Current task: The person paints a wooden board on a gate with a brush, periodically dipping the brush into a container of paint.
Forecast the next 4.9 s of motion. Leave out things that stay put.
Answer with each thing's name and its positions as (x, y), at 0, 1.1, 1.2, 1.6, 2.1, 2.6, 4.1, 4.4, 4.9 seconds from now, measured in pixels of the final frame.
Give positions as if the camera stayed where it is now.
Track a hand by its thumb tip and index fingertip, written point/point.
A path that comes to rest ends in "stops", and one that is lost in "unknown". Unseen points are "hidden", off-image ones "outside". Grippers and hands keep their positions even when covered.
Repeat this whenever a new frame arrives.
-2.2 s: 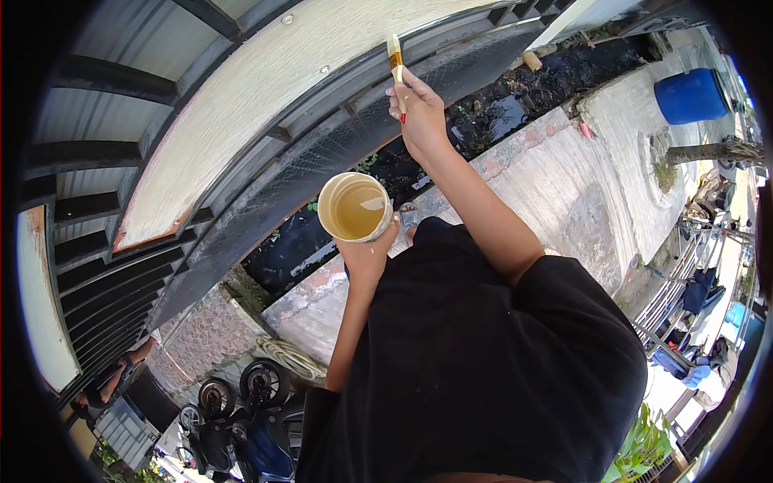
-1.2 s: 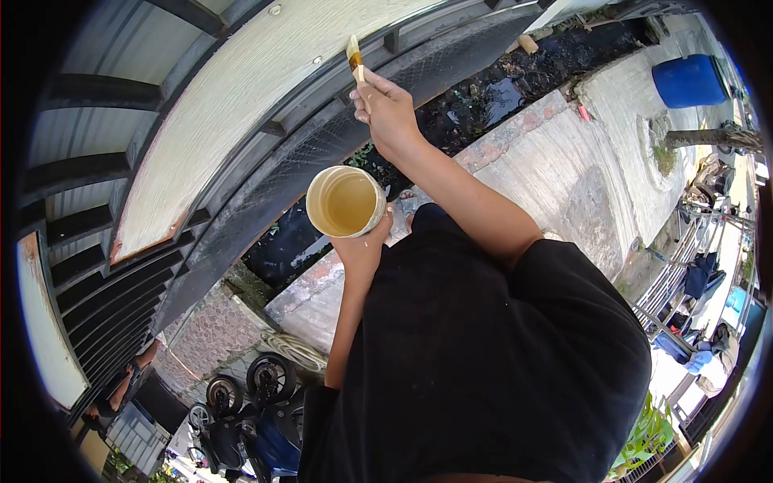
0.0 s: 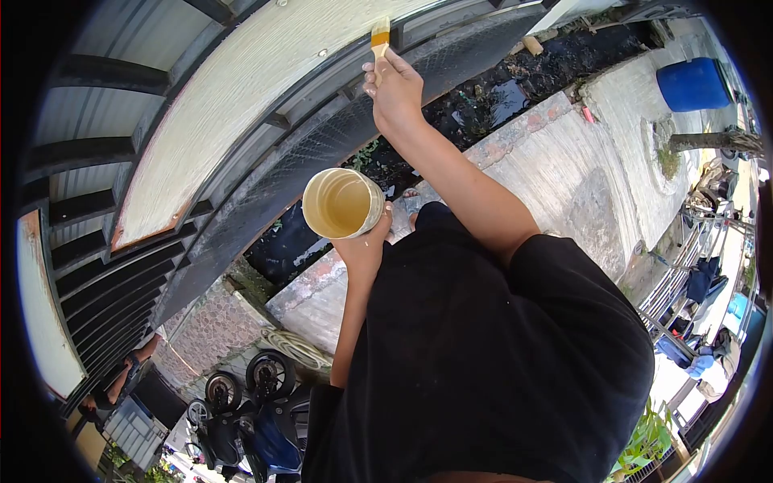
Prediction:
small wooden paintbrush with red tip: (379, 51) (341, 78) (358, 73) (326, 93) (336, 87) (360, 65) (335, 79) (366, 50) (351, 57)
left hand: (389, 206)/(366, 192) (389, 208)/(363, 193) (388, 208)/(360, 193) (385, 212)/(355, 195) (382, 213)/(352, 197) stops
right hand: (376, 60)/(372, 48) (340, 89)/(336, 78) (359, 82)/(353, 71) (331, 105)/(324, 94) (338, 99)/(337, 86) (364, 76)/(363, 62) (344, 91)/(343, 79) (376, 57)/(374, 47) (357, 68)/(357, 60)

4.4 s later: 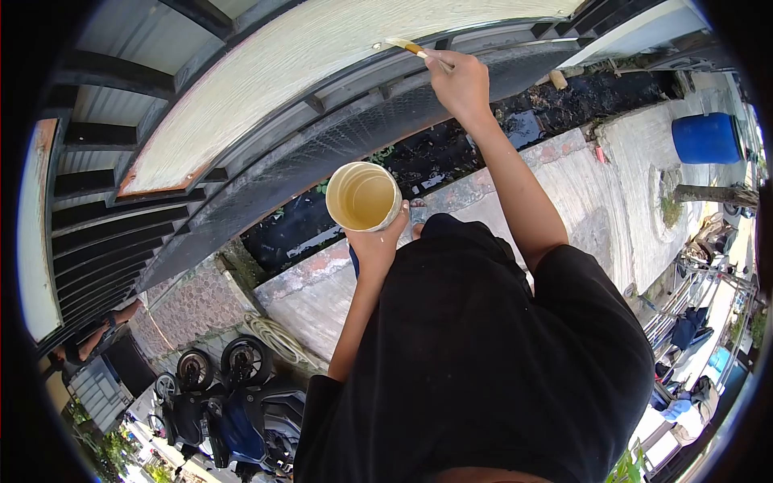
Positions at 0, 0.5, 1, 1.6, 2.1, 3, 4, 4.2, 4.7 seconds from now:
small wooden paintbrush with red tip: (419, 52) (406, 55) (418, 56) (400, 54) (374, 59) (356, 73) (370, 70) (369, 72) (410, 64)
cream plastic paint container: (364, 198) (361, 200) (363, 200) (363, 199) (356, 201) (339, 199) (305, 205) (296, 205) (293, 207)
left hand: (406, 206)/(382, 190) (403, 206)/(381, 194) (403, 205)/(381, 193) (406, 204)/(384, 192) (399, 204)/(376, 191) (384, 205)/(355, 188) (348, 217)/(319, 194) (340, 218)/(309, 193) (337, 222)/(305, 195)
right hand: (428, 60)/(427, 51) (411, 66)/(410, 59) (426, 66)/(425, 58) (409, 64)/(405, 54) (374, 71)/(376, 64) (362, 81)/(359, 76) (367, 85)/(369, 84) (365, 84)/(368, 85) (401, 72)/(402, 70)

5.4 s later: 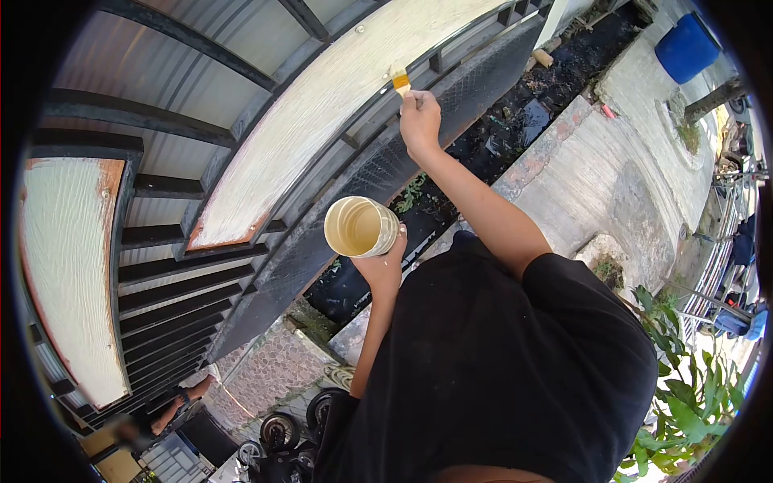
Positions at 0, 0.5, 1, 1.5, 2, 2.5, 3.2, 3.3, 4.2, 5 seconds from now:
small wooden paintbrush with red tip: (403, 88) (399, 122) (396, 114) (400, 110) (390, 134) (450, 146) (473, 196) (476, 186) (459, 40) (414, 71)
cream plastic paint container: (361, 228) (362, 229) (379, 218) (397, 212) (390, 220) (393, 201) (402, 188) (404, 187) (405, 202) (409, 204)
left hand: (403, 229)/(372, 215) (400, 228)/(370, 217) (413, 213)/(386, 207) (430, 205)/(403, 201) (424, 209)/(395, 207) (425, 198)/(385, 198) (436, 188)/(387, 191) (438, 188)/(389, 190) (440, 197)/(400, 194) (444, 199)/(408, 194)
right hand: (406, 93)/(404, 99) (406, 126)/(414, 122) (405, 116)/(411, 113) (402, 116)/(409, 115) (385, 151)/(378, 148) (422, 186)/(453, 174) (430, 192)/(465, 181) (434, 192)/(470, 178) (455, 52)/(450, 47) (417, 77)/(411, 71)

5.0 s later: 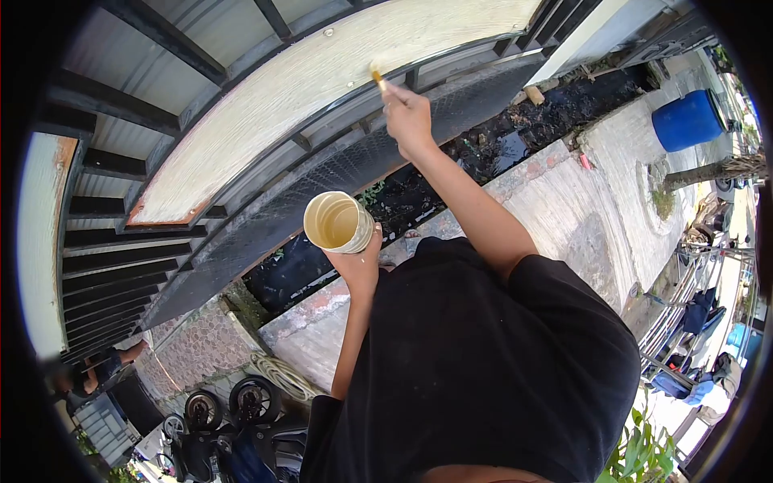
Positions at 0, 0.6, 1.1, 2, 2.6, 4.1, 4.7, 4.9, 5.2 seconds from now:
small wooden paintbrush with red tip: (382, 85) (394, 85) (339, 81) (305, 127) (341, 116) (236, 289) (240, 293) (242, 296) (235, 304)
cream plastic paint container: (339, 223) (326, 235) (297, 255) (263, 252) (265, 251) (274, 267) (271, 272) (270, 275) (267, 279)
left hand: (376, 226)/(341, 213) (365, 234)/(333, 222) (335, 255)/(303, 243) (300, 255)/(263, 244) (302, 257)/(266, 241) (292, 263)/(241, 250) (288, 266)/(235, 255) (282, 268)/(236, 257) unknown
right hand: (383, 93)/(380, 85) (386, 101)/(386, 88) (335, 96)/(340, 80) (304, 139)/(308, 124) (337, 129)/(342, 116) (238, 296)/(235, 280) (237, 298)/(248, 289) (238, 300)/(249, 294) (231, 307)/(242, 301)

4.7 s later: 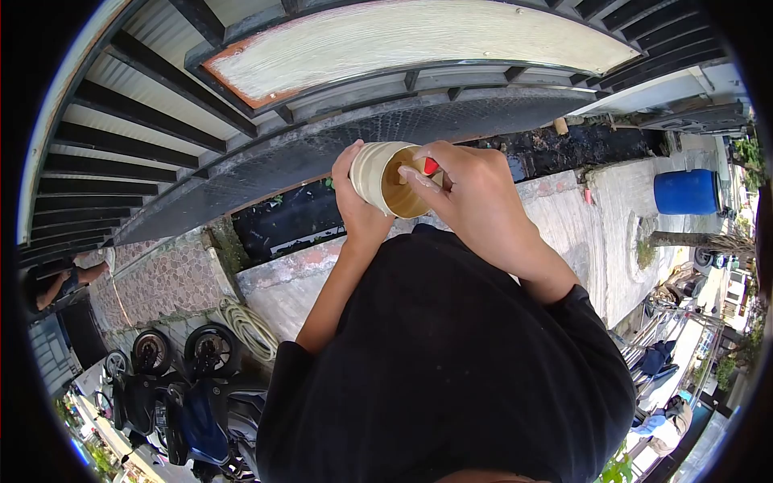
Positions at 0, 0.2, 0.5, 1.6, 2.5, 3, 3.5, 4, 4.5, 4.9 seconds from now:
small wooden paintbrush with red tip: (418, 170) (414, 175) (411, 179) (366, 199) (397, 190) (371, 191) (315, 209) (339, 191) (360, 181) (360, 182)
cream plastic paint container: (389, 179) (388, 181) (380, 185) (349, 200) (374, 197) (354, 200) (318, 202) (326, 188) (340, 184) (343, 184)
right hand: (412, 175)/(430, 169) (409, 179)/(426, 176) (404, 182)/(422, 179) (380, 198)/(388, 191) (388, 194)/(403, 181) (360, 197)/(379, 185) (305, 216)/(324, 199) (351, 187)/(362, 184) (377, 179)/(380, 176) (374, 181)/(376, 176)

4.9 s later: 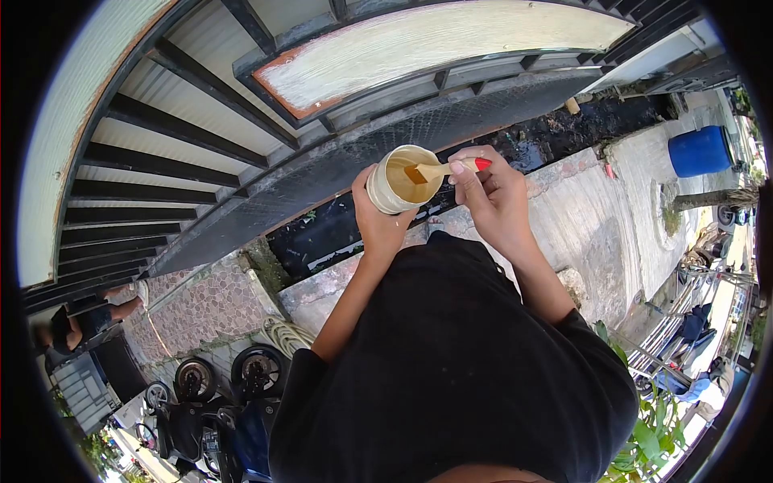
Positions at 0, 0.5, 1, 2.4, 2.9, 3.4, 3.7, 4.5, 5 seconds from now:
small wooden paintbrush with red tip: (438, 169) (425, 187) (434, 192) (408, 150) (447, 125) (519, 64) (522, 63) (498, 55) (474, 57)
cream plastic paint container: (405, 180) (400, 184) (407, 192) (370, 173) (374, 167) (379, 147) (395, 146) (397, 153) (395, 152)
left hand: (416, 202)/(370, 168) (421, 203)/(374, 169) (433, 207)/(382, 171) (392, 194)/(347, 172) (404, 189)/(362, 164) (408, 177)/(389, 149) (425, 179)/(409, 149) (428, 187)/(401, 153) (425, 182)/(407, 156)
right hand: (453, 166)/(451, 163) (438, 189)/(435, 179) (444, 192)/(444, 183) (423, 145)/(429, 144) (479, 130)/(454, 120) (527, 67)/(519, 57) (516, 49)/(512, 39) (492, 42)/(486, 32) (471, 47)/(470, 36)

